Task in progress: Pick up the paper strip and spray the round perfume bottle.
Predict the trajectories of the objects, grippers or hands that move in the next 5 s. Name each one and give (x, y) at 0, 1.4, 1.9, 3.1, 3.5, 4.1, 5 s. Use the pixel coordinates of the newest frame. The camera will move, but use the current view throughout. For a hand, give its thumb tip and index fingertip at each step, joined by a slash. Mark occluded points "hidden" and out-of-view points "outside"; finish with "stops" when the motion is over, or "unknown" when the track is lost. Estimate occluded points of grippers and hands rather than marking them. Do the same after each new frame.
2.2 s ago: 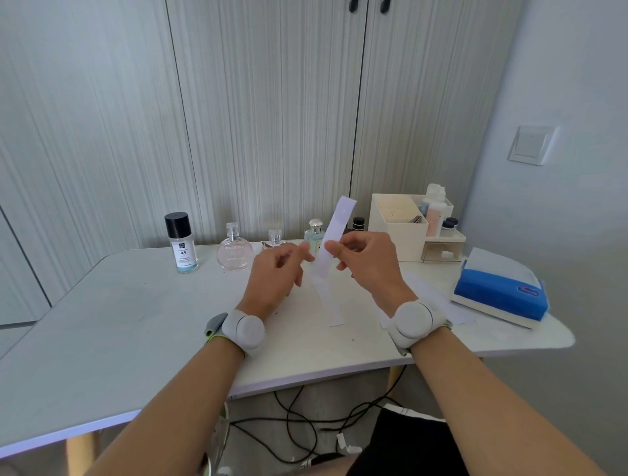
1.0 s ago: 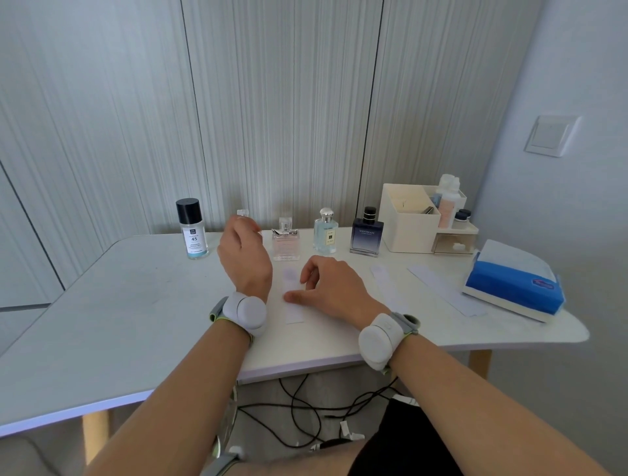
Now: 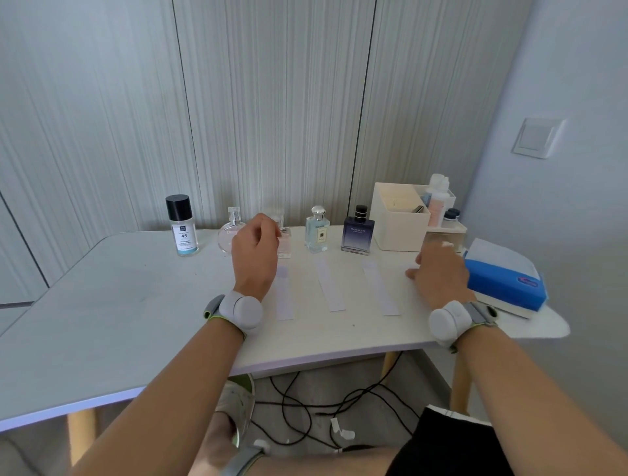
white paper strip: hidden (416, 264) (431, 280) (318, 218) (230, 196) (192, 196) (231, 216)
round pink perfume bottle: (231, 237) (231, 237) (231, 237) (231, 237) (231, 237) (219, 236) (250, 253)
small clear perfume cap: (234, 213) (234, 213) (234, 213) (234, 213) (234, 213) (234, 213) (273, 225)
left hand: (267, 226)/(276, 240) (268, 225)/(278, 238) (268, 226)/(277, 240) (316, 245)/(316, 260) (233, 215)/(236, 238) (200, 226)/(182, 211) (251, 248)/(240, 255)
right hand: (411, 267)/(424, 257) (424, 260)/(433, 254) (437, 251)/(444, 249) (321, 207)/(319, 231) (282, 223)/(282, 228) (226, 222)/(229, 204) (264, 230)/(268, 221)

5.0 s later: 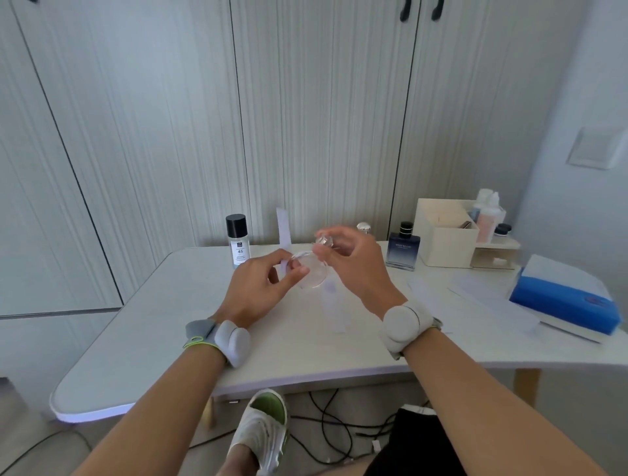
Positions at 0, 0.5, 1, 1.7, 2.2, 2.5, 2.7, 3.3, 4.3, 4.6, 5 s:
white paper strip: (285, 234) (279, 244) (269, 243) (263, 237) (259, 229) (263, 226) (258, 223) (268, 224) (305, 243) (298, 232) (297, 232)
round pink perfume bottle: (309, 269) (306, 271) (297, 262) (294, 256) (294, 250) (300, 253) (318, 245) (334, 257) (325, 265) stops
small clear perfume cap: (325, 242) (329, 246) (355, 270) hidden hidden hidden hidden hidden hidden hidden hidden
left hand: (304, 263)/(292, 270) (296, 260)/(293, 270) (286, 253)/(285, 263) (283, 247)/(283, 257) (284, 247)/(282, 243) (292, 256)/(289, 244) (269, 238)/(284, 239) (279, 247)/(259, 212) (297, 262)/(288, 271) stops
right hand: (315, 247)/(319, 238) (323, 244)/(324, 238) (346, 281)/(349, 267) (332, 252)/(338, 248) (310, 231)/(279, 238) (313, 230)/(282, 245) (338, 221)/(302, 241) (350, 221)/(307, 248) (322, 225)/(311, 250) (324, 227)/(316, 248) (325, 225)/(320, 249)

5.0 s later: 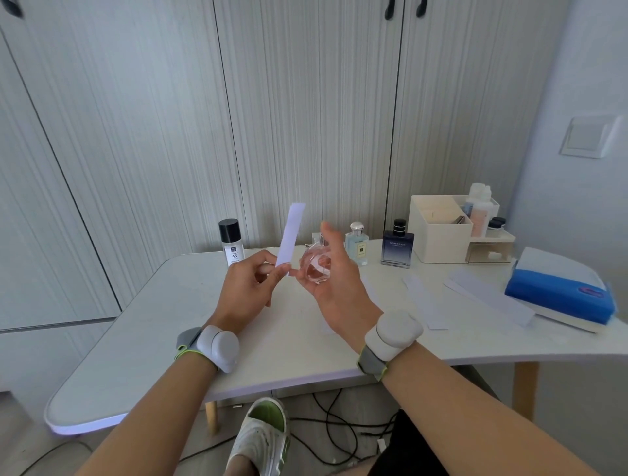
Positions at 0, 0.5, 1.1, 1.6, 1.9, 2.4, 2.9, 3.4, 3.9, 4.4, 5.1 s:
white paper strip: (289, 235) (285, 234) (276, 227) (270, 225) (266, 223) (270, 224) stops
round pink perfume bottle: (317, 263) (316, 262) (320, 247) (315, 261) (301, 278) (292, 289) (293, 289) (283, 289) stops
small clear perfume cap: hidden hidden hidden hidden hidden hidden hidden hidden hidden (317, 251) (282, 258)
left hand: (288, 263)/(281, 273) (288, 263)/(281, 273) (278, 257)/(273, 268) (274, 251)/(267, 267) (273, 250)/(266, 265) (273, 251)/(272, 263) (270, 249)/(267, 263) (261, 244)/(266, 259) stops
right hand: (316, 226)/(312, 250) (312, 229)/(315, 255) (317, 232)/(313, 233) (307, 251)/(313, 243) (295, 268)/(303, 261) (287, 280)/(296, 270) (280, 293)/(305, 267) (262, 308)/(297, 271) (334, 285)/(342, 268) (322, 263)/(318, 251) (292, 255)/(280, 248)

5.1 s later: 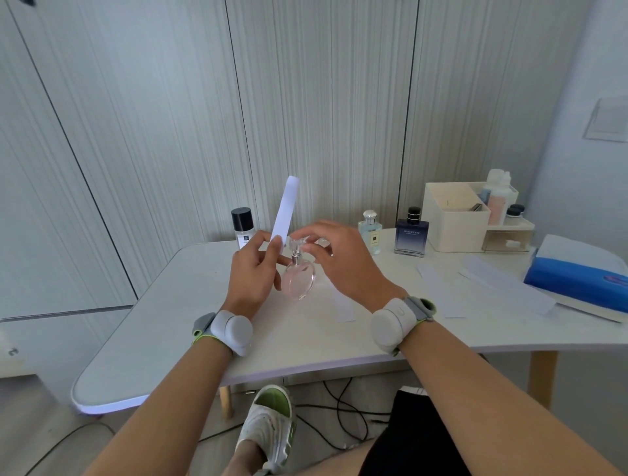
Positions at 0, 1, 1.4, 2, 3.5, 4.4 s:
white paper strip: (285, 212) (286, 213) (278, 212) (305, 219) (259, 208) (253, 208)
round pink perfume bottle: (297, 278) (297, 278) (296, 279) (294, 282) (285, 249) (280, 246)
small clear perfume cap: (295, 245) (293, 254) (295, 253) (290, 254) (286, 224) (281, 224)
left hand: (278, 234)/(281, 249) (278, 236)/(281, 250) (272, 233)/(275, 248) (280, 239)/(283, 255) (245, 233)/(245, 244) (242, 234)/(247, 246)
right hand: (305, 243)/(293, 236) (306, 248)/(290, 247) (298, 251)/(293, 245) (292, 252)/(290, 245) (297, 220)/(287, 216) (290, 221)/(285, 217)

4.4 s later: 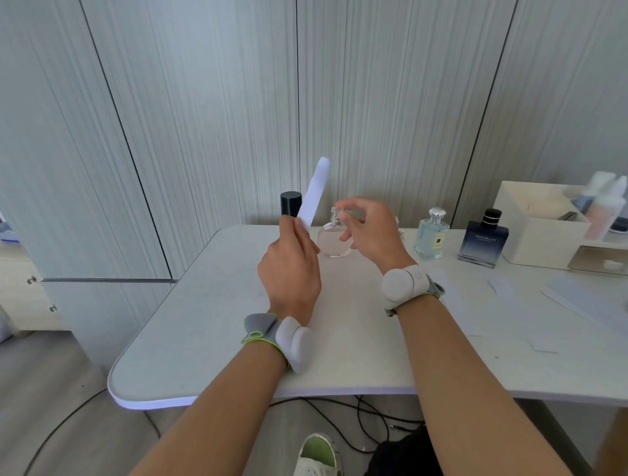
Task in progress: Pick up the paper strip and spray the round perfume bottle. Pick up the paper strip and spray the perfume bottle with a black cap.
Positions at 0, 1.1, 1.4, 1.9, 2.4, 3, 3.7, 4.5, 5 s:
white paper strip: (313, 194) (275, 183) (268, 182) (326, 226) (351, 287) (359, 302) stops
white paper strip: hidden hidden hidden hidden hidden hidden hidden (611, 325) (627, 327)
white-labelled perfume bottle with black cap: (291, 209) (291, 214) (293, 214) (401, 198) (435, 243) (434, 266) (429, 266) stops
left hand: (293, 222)/(296, 235) (262, 221)/(274, 235) (254, 221)/(272, 233) (327, 242)/(332, 254) (357, 299)/(356, 318) (349, 284)/(331, 309) (357, 244)/(358, 267) (605, 318)/(614, 301) (623, 305)/(619, 297)
right hand: (343, 212)/(338, 206) (285, 206)/(295, 183) (287, 201)/(301, 175) (390, 173)/(419, 146) (431, 214)/(461, 194) (433, 237)/(464, 214) (447, 239)/(478, 214) outside outside

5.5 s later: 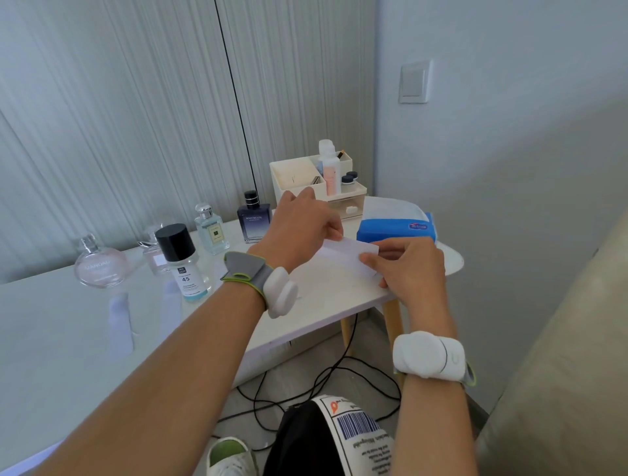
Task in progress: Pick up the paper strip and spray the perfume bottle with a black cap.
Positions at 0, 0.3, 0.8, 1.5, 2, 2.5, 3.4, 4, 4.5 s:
white paper strip: (343, 247) (344, 245) (340, 225) (305, 192) (128, 174) (95, 227) (131, 220) (130, 219) (128, 214)
white-labelled perfume bottle with black cap: (185, 263) (185, 263) (185, 263) (185, 263) (185, 263) (185, 263) (159, 256) stops
left hand: (339, 227)/(342, 225) (341, 225)/(344, 222) (328, 206)/(329, 211) (307, 175)/(303, 153) (162, 191)/(195, 197) (101, 237)/(122, 231) (173, 279)/(157, 252) (165, 267)/(156, 248) (163, 269)/(152, 247)
right hand: (363, 246)/(378, 238) (359, 243)/(379, 243) (369, 242)/(387, 238) (325, 210)/(331, 202) (171, 217)/(175, 214) (146, 248)/(182, 211) (145, 235)/(171, 232) (156, 234)/(167, 224) (156, 228)/(173, 223)

